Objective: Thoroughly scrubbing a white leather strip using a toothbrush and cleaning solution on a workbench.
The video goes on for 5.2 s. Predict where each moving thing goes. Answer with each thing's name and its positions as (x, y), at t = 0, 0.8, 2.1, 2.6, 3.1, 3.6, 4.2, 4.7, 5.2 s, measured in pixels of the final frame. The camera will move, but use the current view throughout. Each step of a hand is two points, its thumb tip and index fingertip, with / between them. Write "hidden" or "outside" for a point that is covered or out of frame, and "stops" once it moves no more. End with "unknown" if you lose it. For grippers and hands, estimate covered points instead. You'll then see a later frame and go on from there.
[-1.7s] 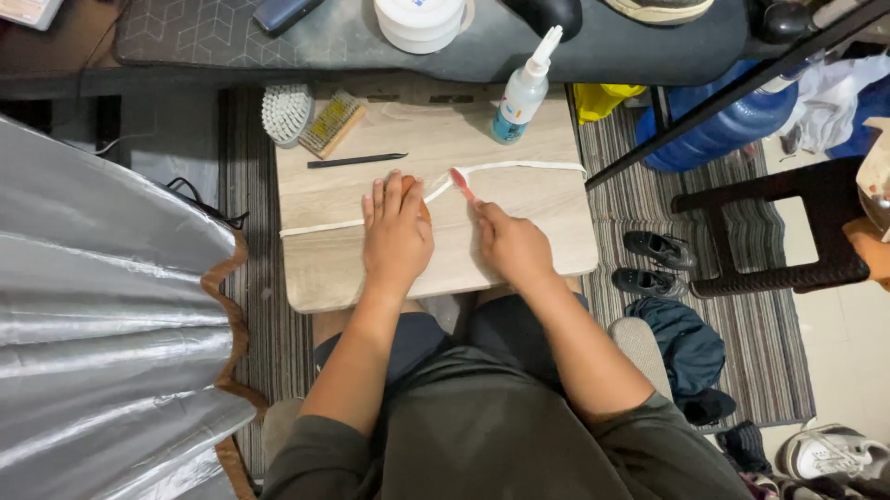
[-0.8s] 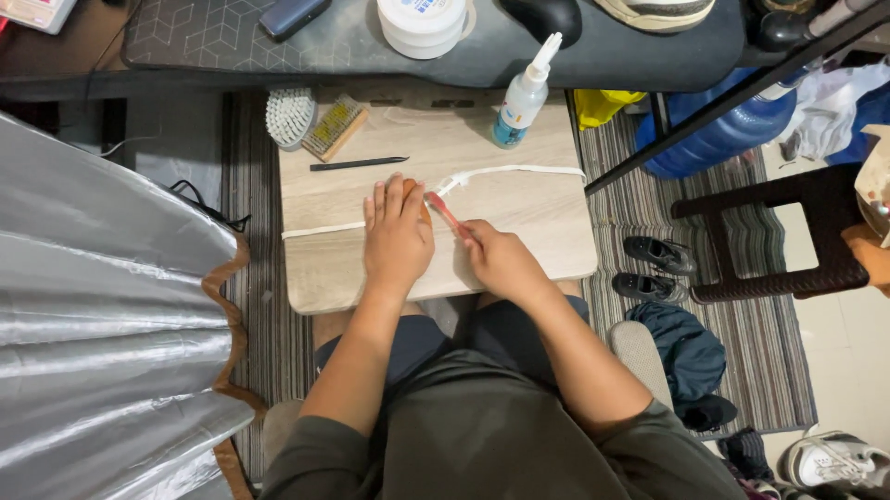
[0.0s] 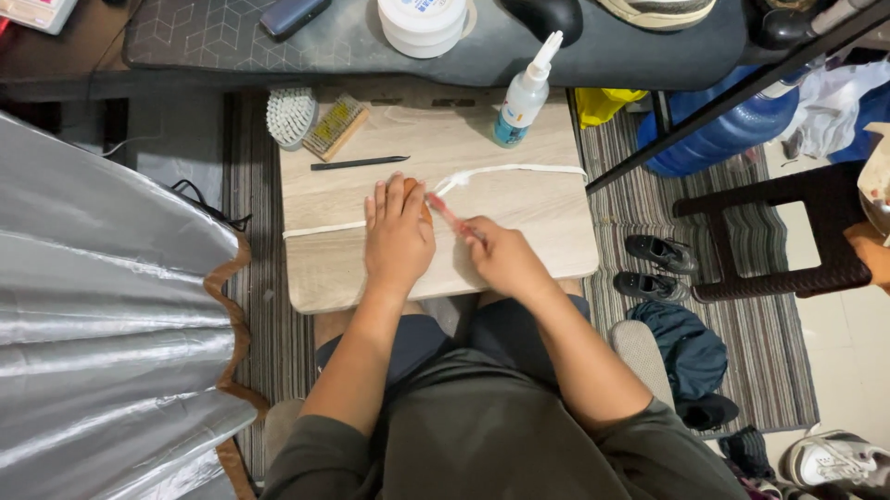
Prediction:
red toothbrush: (455, 222) (450, 227) (448, 228) (458, 217) (472, 200) (466, 205) (466, 202) (449, 218) (447, 225)
right hand: (471, 240)/(459, 228) (465, 248)/(459, 238) (457, 247)/(452, 239) (471, 238)/(463, 227) (482, 218)/(478, 208) (476, 225)/(472, 214) (476, 222)/(473, 214) (465, 238)/(459, 229) (459, 243)/(451, 234)

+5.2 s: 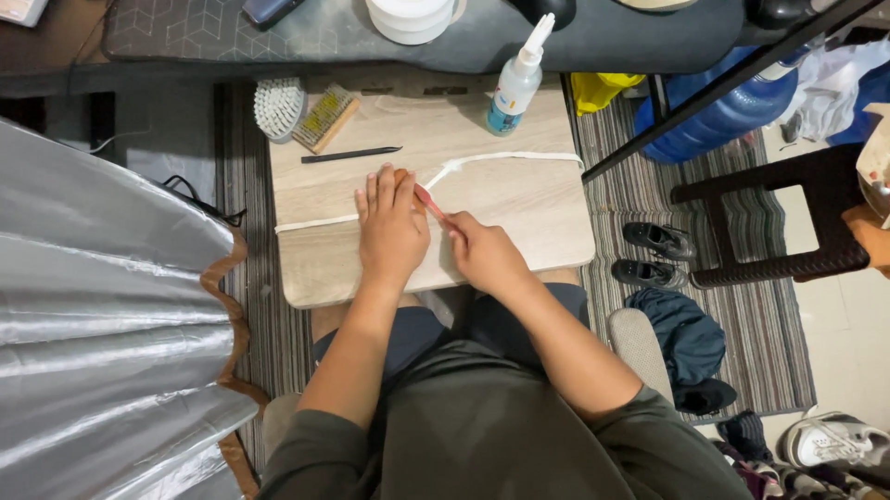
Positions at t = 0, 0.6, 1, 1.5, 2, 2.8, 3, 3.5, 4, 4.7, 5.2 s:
red toothbrush: (441, 215) (442, 216) (466, 190) (455, 201) (448, 209) (459, 201) (467, 195) (463, 199) (446, 213) stops
right hand: (453, 234)/(445, 224) (455, 235)/(448, 224) (478, 210)/(474, 198) (469, 220)/(464, 210) (458, 228)/(454, 217) (472, 220)/(467, 210) (478, 215)/(475, 205) (477, 222)/(474, 210) (462, 234)/(457, 222) (465, 227)/(459, 218) (460, 236)/(456, 227)

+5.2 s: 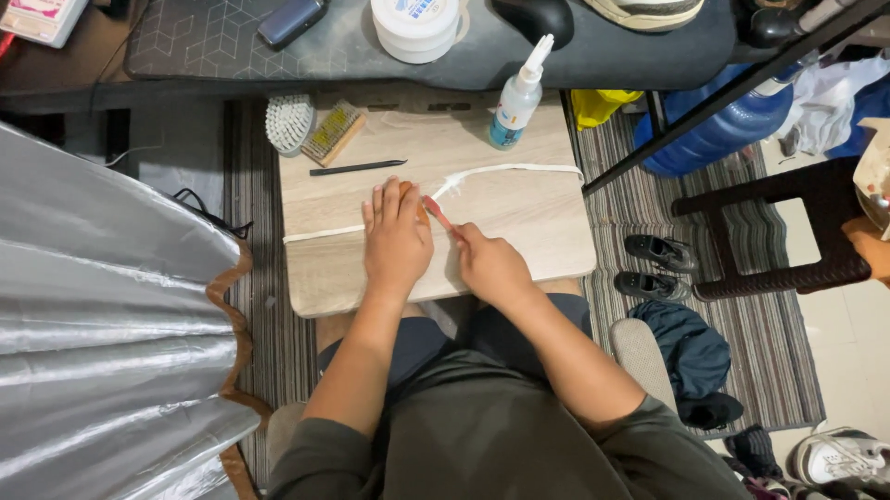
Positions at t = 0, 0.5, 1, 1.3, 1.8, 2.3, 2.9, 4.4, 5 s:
red toothbrush: (448, 225) (460, 212) (446, 225) (452, 218) (446, 227) (447, 224) (446, 227) (468, 207) (464, 209)
right hand: (462, 246)/(459, 237) (475, 232)/(472, 223) (458, 244)/(457, 236) (464, 235)/(462, 230) (461, 244)/(459, 239) (463, 243)/(460, 237) (459, 246)/(457, 240) (479, 226)/(480, 223) (474, 228)/(474, 223)

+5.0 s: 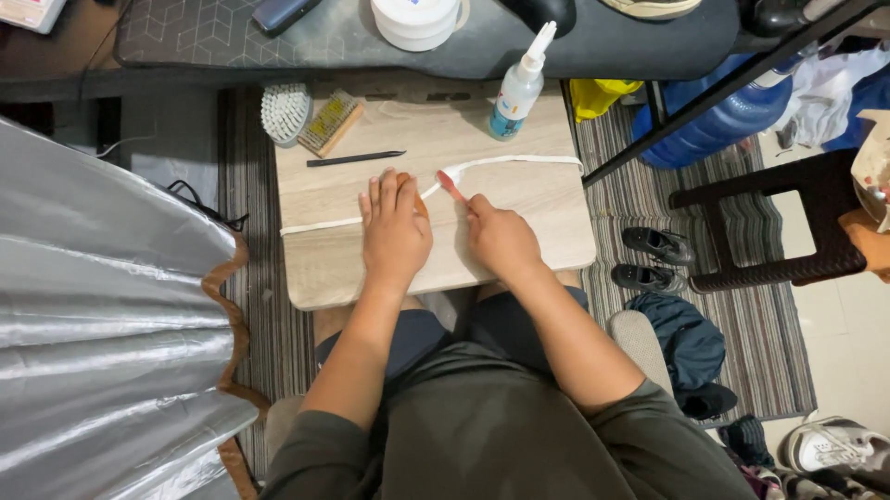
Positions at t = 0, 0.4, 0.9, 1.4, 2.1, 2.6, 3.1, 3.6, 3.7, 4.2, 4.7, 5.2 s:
red toothbrush: (463, 200) (450, 208) (443, 215) (446, 217) (487, 167) (473, 169) (476, 170) (477, 168) (477, 168) (477, 168) (485, 166) (428, 230)
folded orange cloth: (410, 192) (408, 190) (408, 190) (408, 190) (412, 203) (437, 195) (455, 174) (432, 176) (419, 176) (399, 183) (362, 197) (406, 217)
left hand: (413, 218)/(411, 181) (412, 218)/(412, 182) (413, 218)/(411, 182) (413, 218)/(411, 183) (428, 216)/(410, 183) (444, 213)/(434, 174) (475, 189)/(468, 154) (457, 194)/(449, 167) (447, 196)/(439, 167) (413, 204)/(408, 174) (345, 200)/(333, 173) (377, 204)/(393, 184)
right hand: (473, 219)/(473, 214) (463, 227)/(462, 220) (456, 234)/(454, 229) (459, 233)/(457, 226) (500, 185)/(488, 177) (489, 181)/(486, 170) (490, 178)/(494, 165) (492, 178)/(497, 164) (492, 178)/(496, 165) (492, 180)/(495, 167) (493, 175)/(486, 165) (440, 242)/(431, 227)

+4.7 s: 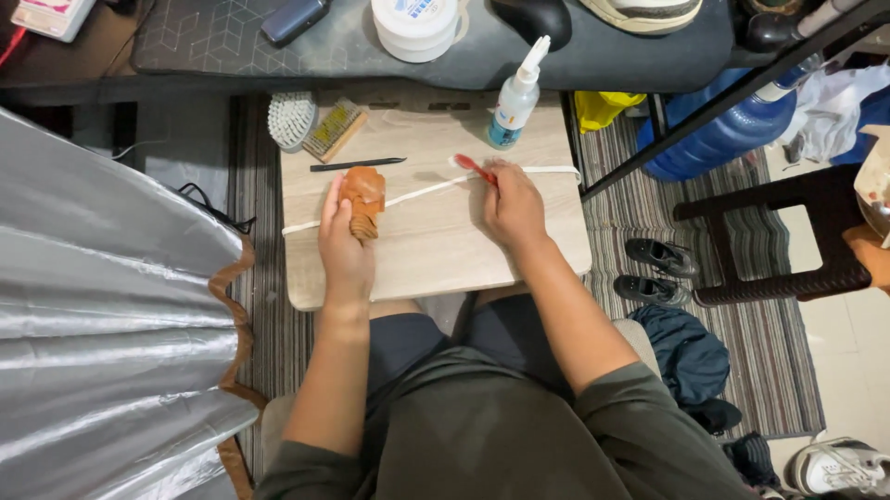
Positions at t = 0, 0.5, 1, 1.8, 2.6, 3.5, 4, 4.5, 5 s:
red toothbrush: (484, 174) (426, 234) (443, 233) (479, 216) (470, 228) (461, 245) (484, 220) (475, 243) (484, 252)
folded orange cloth: (363, 200) (406, 221) (418, 223) (399, 222) (411, 221) (402, 215) (453, 252) (463, 261) (461, 270)
left hand: (346, 203)/(336, 176) (377, 208)/(394, 189) (393, 212)/(405, 205) (377, 211)/(382, 198) (390, 207)/(401, 201) (382, 201)/(396, 192) (446, 259)/(439, 219) (476, 282)/(466, 256) (461, 285)/(464, 262)
right hand: (492, 182)/(485, 173) (438, 246)/(430, 231) (457, 247)/(458, 233) (485, 229)/(484, 217) (473, 239)/(467, 226) (463, 260)/(462, 246) (470, 249)/(470, 226) (472, 266)/(469, 250) (483, 268)/(476, 257)

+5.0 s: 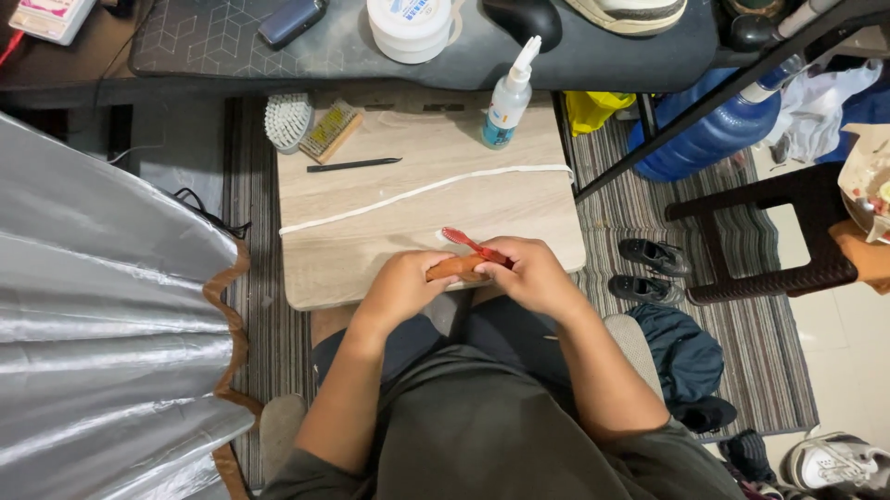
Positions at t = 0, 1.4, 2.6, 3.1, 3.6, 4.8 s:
red toothbrush: (480, 250) (461, 256) (465, 254) (467, 244) (490, 242) (488, 242)
folded orange cloth: (458, 268) (423, 243) (422, 249) (442, 241) (460, 248) (465, 246)
left hand: (457, 283)/(460, 261) (415, 231)/(422, 212) (450, 246)/(429, 243) (455, 257)/(407, 213) (460, 253)/(450, 245) (455, 251)/(446, 245)
right hand: (479, 265)/(472, 255) (470, 270)/(464, 257) (476, 265)/(474, 253) (458, 266)/(464, 233) (481, 258)/(482, 244) (472, 260)/(477, 241)

